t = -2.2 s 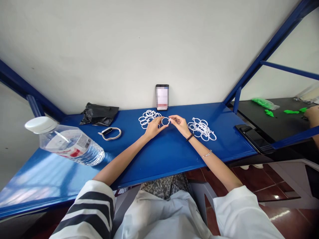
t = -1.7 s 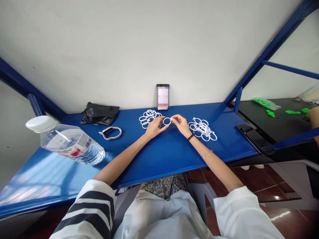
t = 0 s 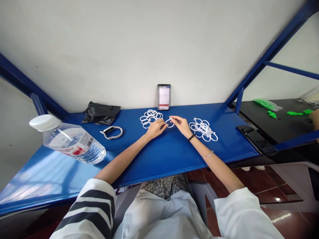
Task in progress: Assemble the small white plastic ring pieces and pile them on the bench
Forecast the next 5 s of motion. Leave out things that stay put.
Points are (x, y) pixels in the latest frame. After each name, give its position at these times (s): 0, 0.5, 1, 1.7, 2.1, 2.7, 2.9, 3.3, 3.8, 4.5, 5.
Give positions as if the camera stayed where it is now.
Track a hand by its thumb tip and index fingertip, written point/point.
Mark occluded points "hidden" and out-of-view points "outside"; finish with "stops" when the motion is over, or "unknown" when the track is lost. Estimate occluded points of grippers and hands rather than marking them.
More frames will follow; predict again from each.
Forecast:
white plastic ring: (169, 123) (169, 122) (167, 121) (167, 119) (167, 120) (164, 121) (161, 124) (166, 125) (167, 121) stops
right hand: (172, 119)/(169, 117) (172, 120)/(169, 117) (169, 122)/(167, 121) (171, 120)/(169, 120) (167, 124)/(168, 125) (168, 124)/(167, 124) (171, 122)/(168, 118) (168, 124)/(165, 124) (171, 120)/(169, 120) stops

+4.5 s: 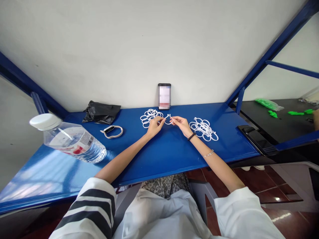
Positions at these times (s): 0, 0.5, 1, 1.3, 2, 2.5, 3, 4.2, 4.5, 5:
left hand: (166, 119)/(166, 121) (166, 120)/(166, 122) (169, 125)/(168, 126) (169, 125)/(168, 125) (167, 122)/(167, 116) (166, 122)/(166, 116) (168, 123)/(166, 116) stops

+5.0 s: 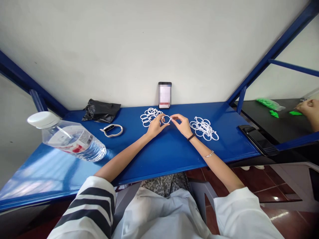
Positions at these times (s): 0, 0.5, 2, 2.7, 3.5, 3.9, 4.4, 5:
left hand: (169, 124)/(165, 116) (169, 124)/(166, 115) (165, 118)/(166, 123) (170, 124)/(168, 118) (170, 123)/(168, 117) (168, 121)/(166, 123) stops

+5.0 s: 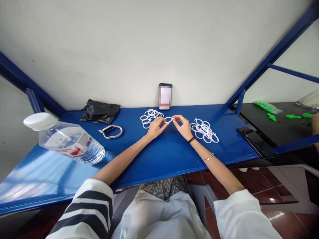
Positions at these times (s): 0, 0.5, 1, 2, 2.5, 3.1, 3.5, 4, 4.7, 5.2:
left hand: (169, 123)/(166, 123) (169, 124)/(167, 123) (168, 123)/(165, 113) (169, 123)/(167, 115) (168, 124)/(167, 115) (168, 124)/(167, 115) (168, 124)/(167, 115) (169, 124)/(167, 116) (169, 124)/(167, 118) (169, 124)/(168, 119)

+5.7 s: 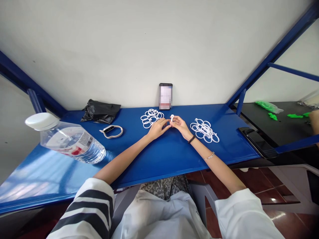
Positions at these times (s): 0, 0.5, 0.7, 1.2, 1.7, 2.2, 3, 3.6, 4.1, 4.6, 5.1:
left hand: (170, 126)/(170, 122) (169, 122)/(169, 119) (168, 122)/(168, 118) (167, 122)/(167, 120) (168, 122)/(168, 121) (170, 125)/(169, 124) (166, 119)/(164, 126) (167, 120)/(166, 122) (170, 123)/(168, 120) (170, 125)/(168, 115) (171, 125)/(169, 118)

